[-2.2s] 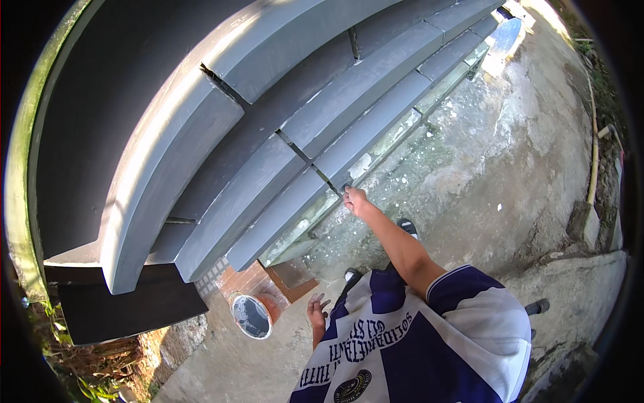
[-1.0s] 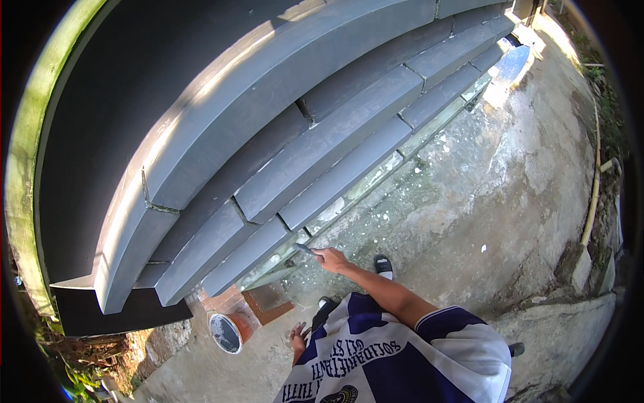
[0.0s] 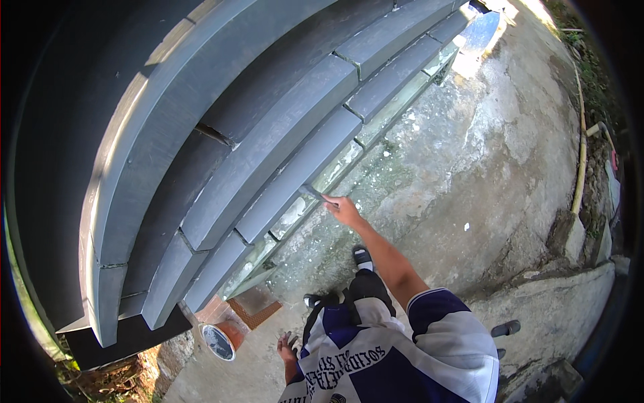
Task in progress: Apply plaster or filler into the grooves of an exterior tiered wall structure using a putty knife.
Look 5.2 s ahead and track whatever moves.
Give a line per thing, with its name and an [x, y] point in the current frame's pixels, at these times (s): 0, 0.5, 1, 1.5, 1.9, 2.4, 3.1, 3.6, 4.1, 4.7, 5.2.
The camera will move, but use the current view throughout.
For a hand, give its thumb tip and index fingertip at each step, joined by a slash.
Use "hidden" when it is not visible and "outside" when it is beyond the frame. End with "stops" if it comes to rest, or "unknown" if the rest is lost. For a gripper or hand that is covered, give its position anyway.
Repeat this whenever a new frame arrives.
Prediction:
paintbrush coated in gray paint: [315, 193] [337, 168] [364, 142] [286, 224] [328, 178] [268, 244] [262, 267] [363, 139] [260, 220] [292, 191] [298, 171]
left hand: [287, 338]/[286, 334] [284, 344]/[283, 340] [284, 344]/[284, 341] [274, 333]/[274, 330] [260, 332]/[261, 327] [245, 321]/[246, 315] [264, 323]/[267, 318] [275, 331]/[276, 326] [292, 334]/[293, 330] [285, 331]/[286, 326] [280, 323]/[281, 318]
right hand: [327, 209]/[324, 199] [340, 183]/[344, 174] [355, 160]/[363, 149] [298, 241]/[292, 229] [323, 198]/[331, 185] [283, 258]/[279, 243] [274, 275]/[270, 267] [365, 159]/[367, 143] [273, 234]/[269, 219] [289, 208]/[293, 208] [307, 182]/[311, 180]

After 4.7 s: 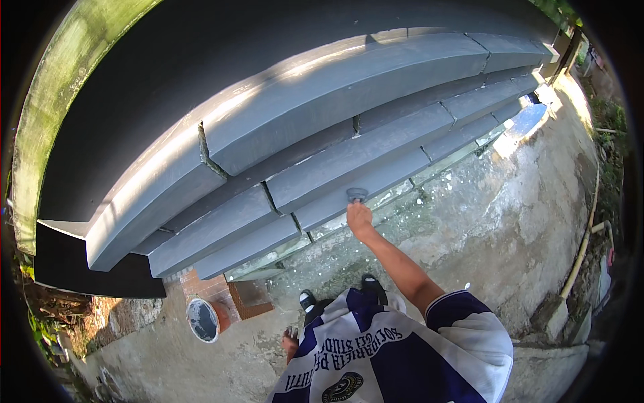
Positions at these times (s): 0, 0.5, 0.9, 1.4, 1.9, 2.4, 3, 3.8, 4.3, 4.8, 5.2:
paintbrush coated in gray paint: [356, 196] [370, 181] [402, 176] [307, 247] [285, 293] [255, 345] [204, 336] [217, 325] stops
left hand: [285, 331]/[286, 327] [284, 321]/[285, 317] [276, 329]/[280, 323] [311, 346]/[307, 344] [320, 371]/[321, 370] [324, 398]/[325, 397] [255, 380]/[254, 378] [224, 345]/[231, 345] stops
right hand: [349, 210]/[350, 212] [375, 192]/[377, 192] [397, 187]/[396, 190] [329, 249]/[330, 260] [305, 299]/[306, 301] [263, 344]/[265, 339] [198, 330]/[201, 327] [218, 328]/[220, 325] [219, 330]/[219, 327] [217, 326]/[217, 322] [216, 325]/[220, 322]

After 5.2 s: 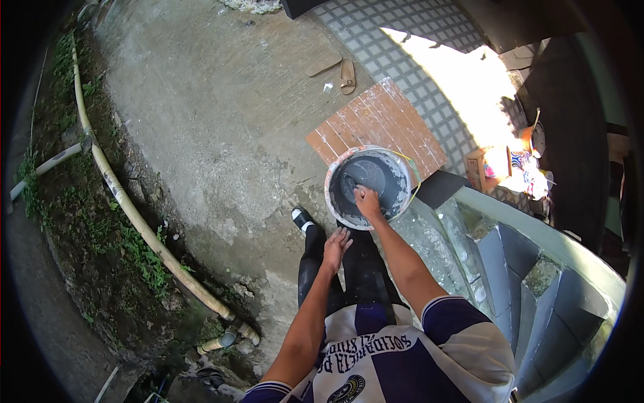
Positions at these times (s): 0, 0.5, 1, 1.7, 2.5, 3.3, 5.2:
paintbrush coated in gray paint: [354, 187] [364, 186] [383, 209] [378, 211] [413, 346] [403, 397] [505, 351]
left hand: [342, 233]/[341, 228] [327, 252]/[327, 247] [299, 267]/[304, 261] [269, 261]/[274, 252] [315, 294]/[319, 289] [399, 355]/[399, 350] [427, 358]/[429, 352]
right hand: [356, 189]/[358, 187] [370, 183]/[371, 186] [383, 212]/[386, 209] [376, 215]/[380, 212] [397, 362]/[400, 352] [391, 402]/[389, 401] [503, 352]/[502, 351]

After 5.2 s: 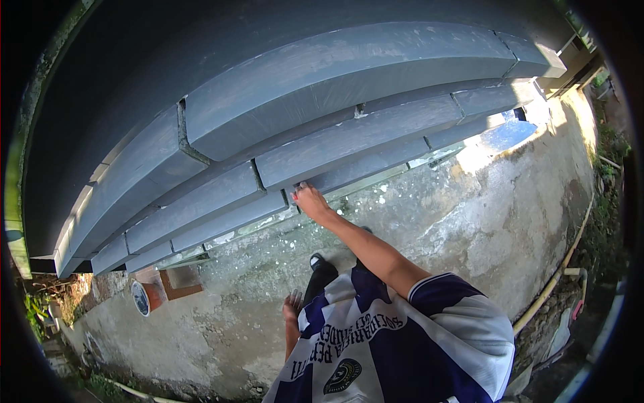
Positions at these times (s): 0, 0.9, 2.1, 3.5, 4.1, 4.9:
paintbrush coated in gray paint: [299, 188] [289, 195] [383, 158] [322, 185] [403, 147] [408, 146]
left hand: [292, 315]/[293, 307] [293, 289]/[297, 284] [302, 269]/[304, 267] [283, 283]/[286, 278] [287, 299]/[290, 289] [289, 286]/[295, 281]
right hand: [295, 194]/[299, 194] [289, 198]/[292, 194] [385, 153]/[386, 157] [323, 180]/[328, 182] [400, 147]/[402, 145] [390, 152]/[389, 151]

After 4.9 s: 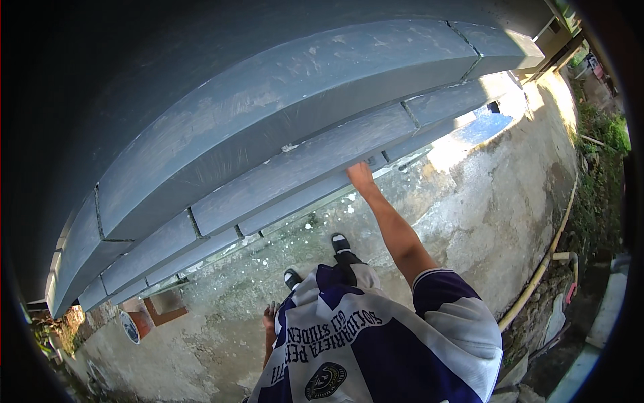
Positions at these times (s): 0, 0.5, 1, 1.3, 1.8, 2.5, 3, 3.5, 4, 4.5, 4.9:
paintbrush coated in gray paint: [370, 161] [365, 165] [363, 166] [256, 217] [318, 182] [302, 195] [266, 209] [310, 195] [239, 230] [323, 181] [242, 223]
left hand: [263, 305]/[269, 300] [272, 300]/[274, 291] [277, 320]/[279, 311] [269, 321]/[273, 315] [256, 323]/[260, 318] [254, 322]/[259, 316] [259, 318]/[264, 311] [259, 325]/[263, 319] [255, 317]/[259, 311] stops
right hand: [351, 169]/[351, 167] [366, 158]/[372, 160] [342, 167]/[342, 164] [257, 217]/[260, 213] [311, 186]/[313, 178] [308, 205]/[303, 198] [256, 216]/[263, 216] [305, 187]/[310, 194] [240, 229]/[247, 233] [321, 183]/[324, 183] [237, 216]/[241, 217]

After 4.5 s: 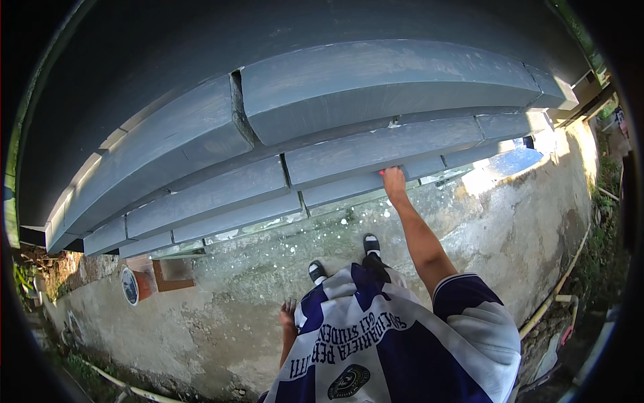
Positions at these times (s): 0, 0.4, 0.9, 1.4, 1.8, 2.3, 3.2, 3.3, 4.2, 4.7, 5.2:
paintbrush coated in gray paint: [387, 171] [308, 193] [414, 167] [387, 176] [430, 163] [438, 167] [423, 167] [414, 168] [437, 160] [441, 161] [443, 158]
left hand: [282, 301]/[287, 298] [283, 302]/[289, 298] [283, 303]/[289, 299] [293, 285]/[294, 283] [303, 282]/[303, 280] [300, 277]/[302, 274] [300, 281]/[301, 277] [302, 281]/[303, 278] [300, 267]/[309, 260] [301, 271]/[305, 265] [309, 275]/[309, 272]
right hand: [387, 173]/[388, 175] [305, 185]/[308, 187] [415, 165]/[414, 165] [391, 168]/[389, 169] [414, 161]/[414, 153] [442, 159]/[440, 165] [421, 167]/[421, 161] [415, 171]/[414, 166] [432, 170]/[431, 167] [432, 163]/[433, 164] [437, 155]/[439, 158]

